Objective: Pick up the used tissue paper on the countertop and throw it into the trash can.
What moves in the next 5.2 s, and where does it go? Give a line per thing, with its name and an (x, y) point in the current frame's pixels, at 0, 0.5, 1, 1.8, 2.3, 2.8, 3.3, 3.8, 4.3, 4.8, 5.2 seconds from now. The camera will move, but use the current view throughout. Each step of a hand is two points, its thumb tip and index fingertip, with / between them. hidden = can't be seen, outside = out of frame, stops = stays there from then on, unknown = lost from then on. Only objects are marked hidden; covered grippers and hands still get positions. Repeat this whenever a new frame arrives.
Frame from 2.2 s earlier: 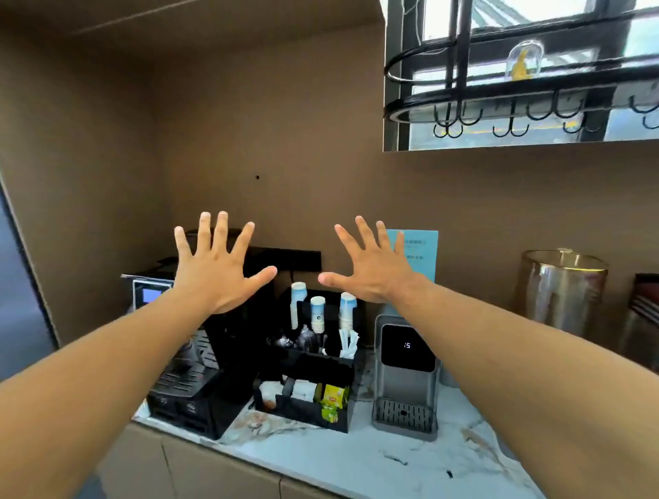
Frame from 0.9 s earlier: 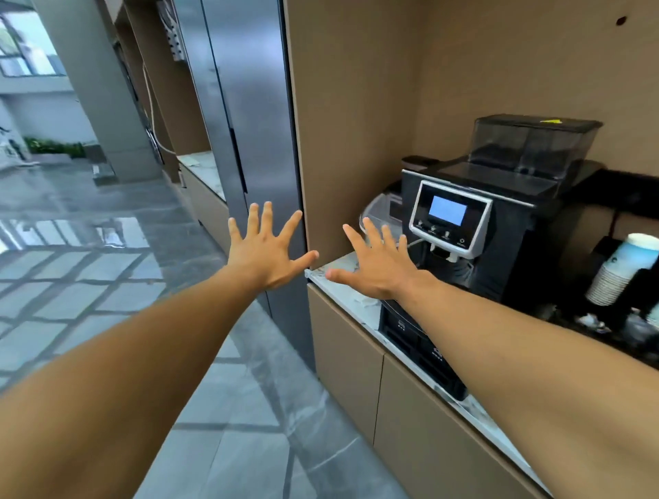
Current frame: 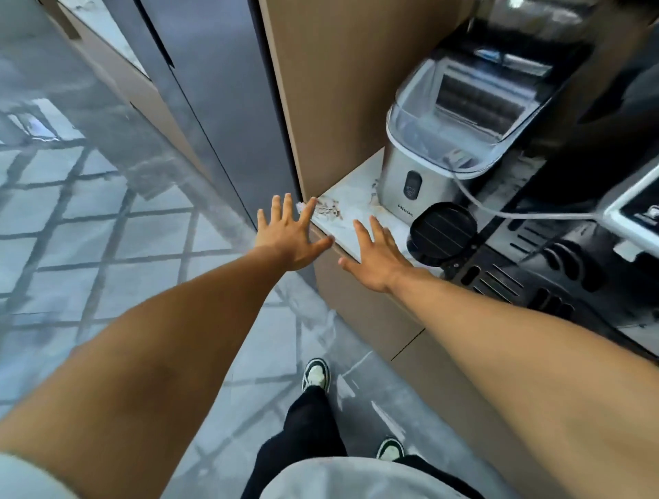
crumpled white tissue: hidden hidden (372, 235) (361, 246) (403, 319) (537, 489) outside outside outside outside outside
crumpled white tissue: hidden hidden (390, 259) (384, 278) (431, 361) outside outside outside outside outside outside
left hand: (332, 234)/(310, 196) (357, 221)/(355, 196) (353, 218)/(363, 213) (343, 234)/(358, 235) (388, 319)/(404, 324) outside outside outside outside outside outside
right hand: (341, 258)/(359, 218) (373, 245)/(389, 225) (395, 255)/(393, 235) (390, 274)/(388, 268) (445, 384)/(442, 373) outside outside outside outside outside outside

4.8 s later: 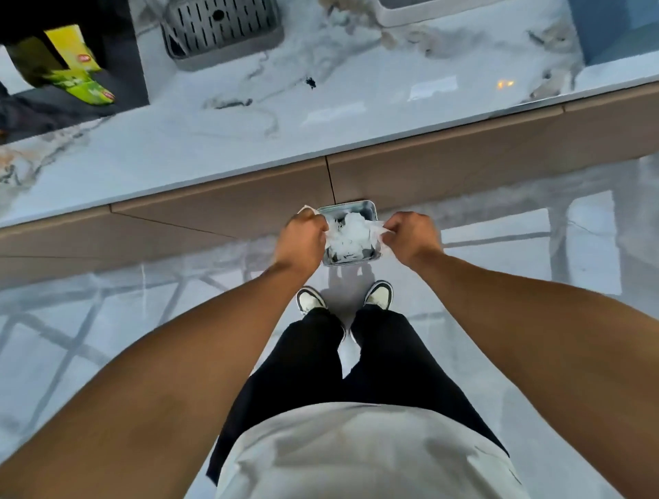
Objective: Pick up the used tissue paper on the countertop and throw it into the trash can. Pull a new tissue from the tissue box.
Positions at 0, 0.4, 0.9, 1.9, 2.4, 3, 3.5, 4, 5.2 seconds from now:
crumpled white tissue: (329, 228) (339, 243) (349, 248) (337, 235) stops
crumpled white tissue: (374, 231) (373, 239) (365, 249) (358, 233) stops
left hand: (314, 231)/(322, 229) (325, 241)/(332, 237) (333, 244)/(339, 241) (339, 239)/(326, 220) (326, 238)/(305, 210) (300, 205)/(267, 160) (273, 135)/(234, 78) (396, 90)/(375, 12) outside
right hand: (387, 236)/(382, 236) (376, 241)/(379, 240) (364, 241)/(365, 240) (344, 240)/(360, 216) (340, 233)/(356, 205) (319, 207)/(342, 162) (314, 141)/(343, 85) (446, 69)/(497, 14) outside

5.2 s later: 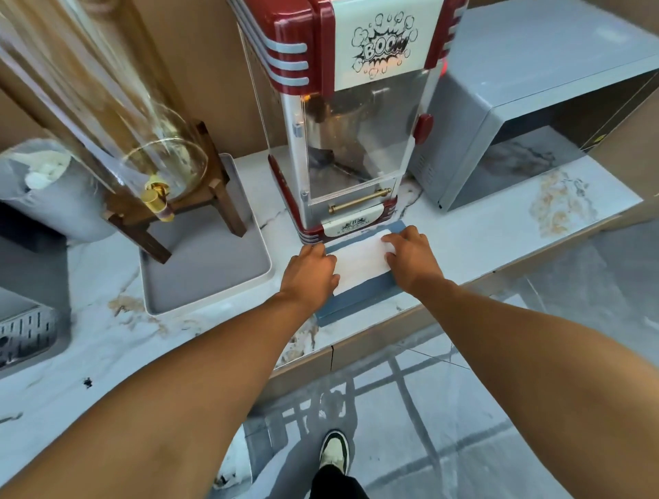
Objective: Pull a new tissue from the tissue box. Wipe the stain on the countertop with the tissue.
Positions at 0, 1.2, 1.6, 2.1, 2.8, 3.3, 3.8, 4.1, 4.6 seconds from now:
white tissue sheet: (360, 261) (192, 316) (89, 360) (57, 372) (56, 380) (47, 387) (53, 366) (63, 366) (50, 408)
left hand: (335, 273)/(327, 267) (147, 317)/(157, 324) (41, 372)/(56, 369) (15, 391)/(28, 393) (15, 395)/(13, 377) (23, 409)/(28, 382) stops
right hand: (389, 250)/(386, 237) (240, 296)/(241, 296) (137, 332)/(147, 331) (103, 341)/(112, 342) (99, 351)/(110, 341) (74, 375)/(80, 362) (86, 347)/(79, 347) (96, 341)/(82, 344) (90, 388)/(76, 386)

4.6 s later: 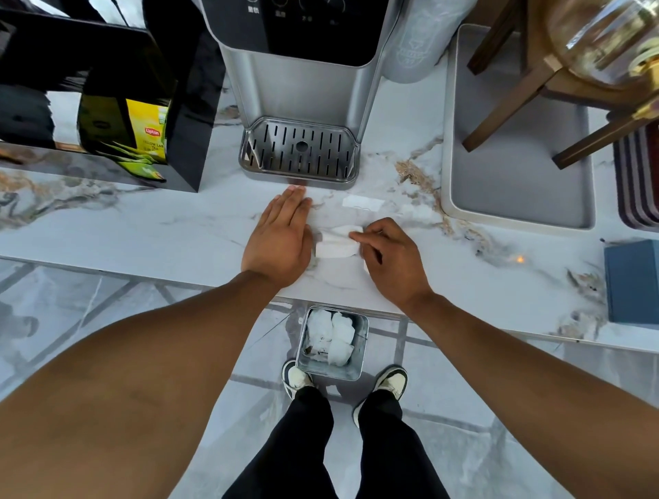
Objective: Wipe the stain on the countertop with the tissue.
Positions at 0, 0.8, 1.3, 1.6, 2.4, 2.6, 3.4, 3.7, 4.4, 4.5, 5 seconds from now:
white tissue sheet: (338, 243) (345, 208) (342, 274) (348, 300) (346, 279) (344, 307) (369, 163) (352, 197) (336, 220) (331, 198) (317, 271)
right hand: (369, 244)/(357, 234) (365, 198)/(358, 197) (355, 273)/(355, 267) (361, 295)/(359, 292) (362, 274)/(361, 275) (355, 303)/(356, 305) (394, 162)/(382, 165) (363, 201)/(360, 206) (356, 221)/(351, 221) (348, 204)/(341, 208) (330, 270)/(328, 268)

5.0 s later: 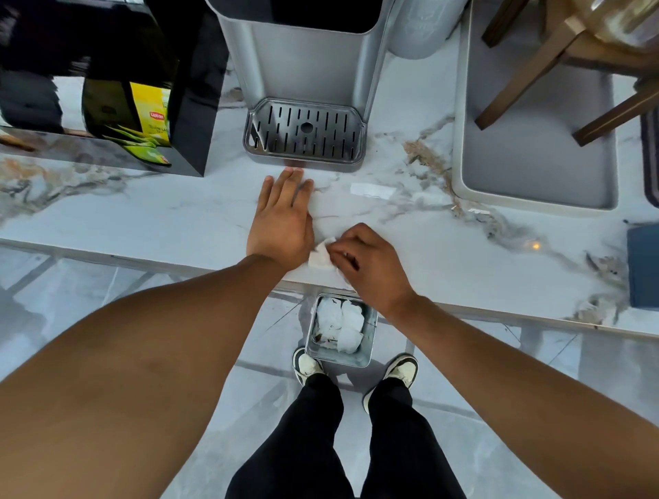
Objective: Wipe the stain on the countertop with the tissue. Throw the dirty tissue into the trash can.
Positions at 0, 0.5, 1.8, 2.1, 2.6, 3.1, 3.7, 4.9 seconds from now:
white tissue sheet: (322, 255) (454, 238) (380, 246) (379, 244) (383, 250) (378, 260) (365, 314) (340, 333)
left hand: (305, 213)/(305, 181) (302, 212)/(304, 180) (359, 235)/(335, 230) (356, 248)/(336, 236) (337, 248)/(330, 241) (327, 271)/(329, 267) (317, 304)/(318, 318) (315, 327)/(315, 331)
right hand: (336, 253)/(333, 252) (467, 223)/(455, 221) (420, 239)/(423, 220) (414, 255)/(425, 232) (421, 252)/(428, 252) (418, 267)/(426, 262) (407, 320)/(406, 316) (366, 333)/(366, 333)

